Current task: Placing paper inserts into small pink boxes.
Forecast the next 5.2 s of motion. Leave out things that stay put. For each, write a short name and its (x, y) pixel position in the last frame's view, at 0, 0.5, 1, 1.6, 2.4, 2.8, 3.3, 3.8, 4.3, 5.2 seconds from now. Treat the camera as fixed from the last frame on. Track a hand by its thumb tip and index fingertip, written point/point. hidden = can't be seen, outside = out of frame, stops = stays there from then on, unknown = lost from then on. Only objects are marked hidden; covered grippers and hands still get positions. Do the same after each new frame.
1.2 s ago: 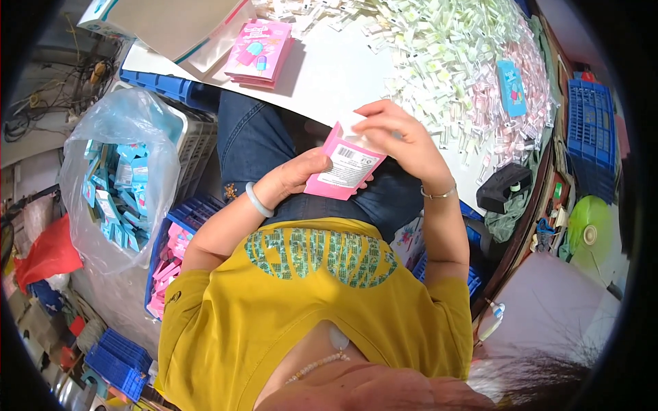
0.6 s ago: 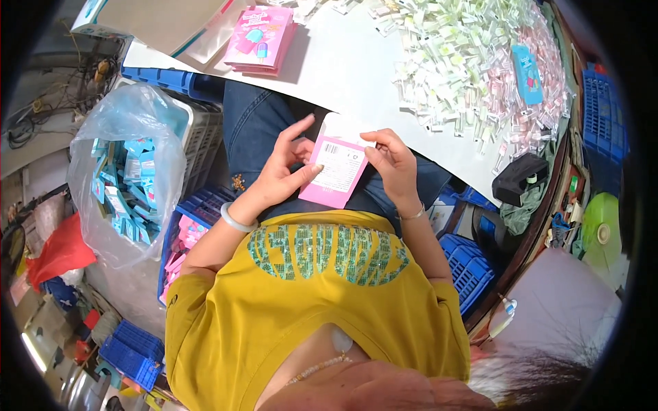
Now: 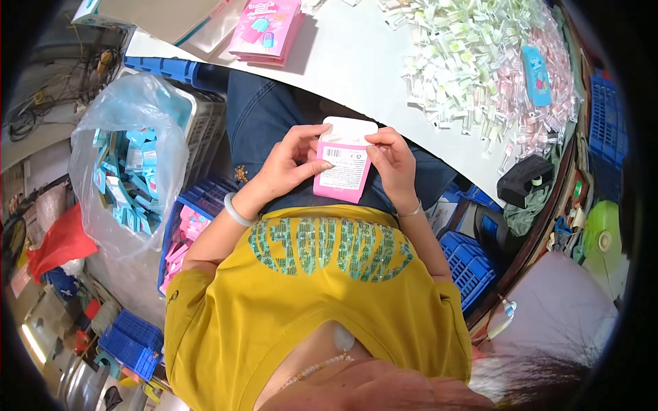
small pink box with barcode label: (343, 165) (345, 169) (344, 170) (342, 176) (342, 178) (342, 179) (343, 177) (343, 175) (342, 177) (348, 172)
left hand: (326, 168)/(327, 132) (332, 145)/(333, 142) (332, 150)/(326, 144) (331, 161)/(333, 152) (334, 163)/(336, 151) (336, 157)/(335, 150) (333, 150)/(330, 151) (333, 147)/(331, 150) (335, 154)/(331, 151) (341, 154)/(339, 149)
right hand: (365, 151)/(366, 141) (367, 150)/(365, 145) (365, 152)/(360, 139) (361, 163)/(356, 156) (359, 166)/(357, 155) (360, 160)/(359, 152) (359, 158)/(359, 151) (361, 158)/(359, 147) (362, 154)/(357, 150) (371, 147)/(361, 145)

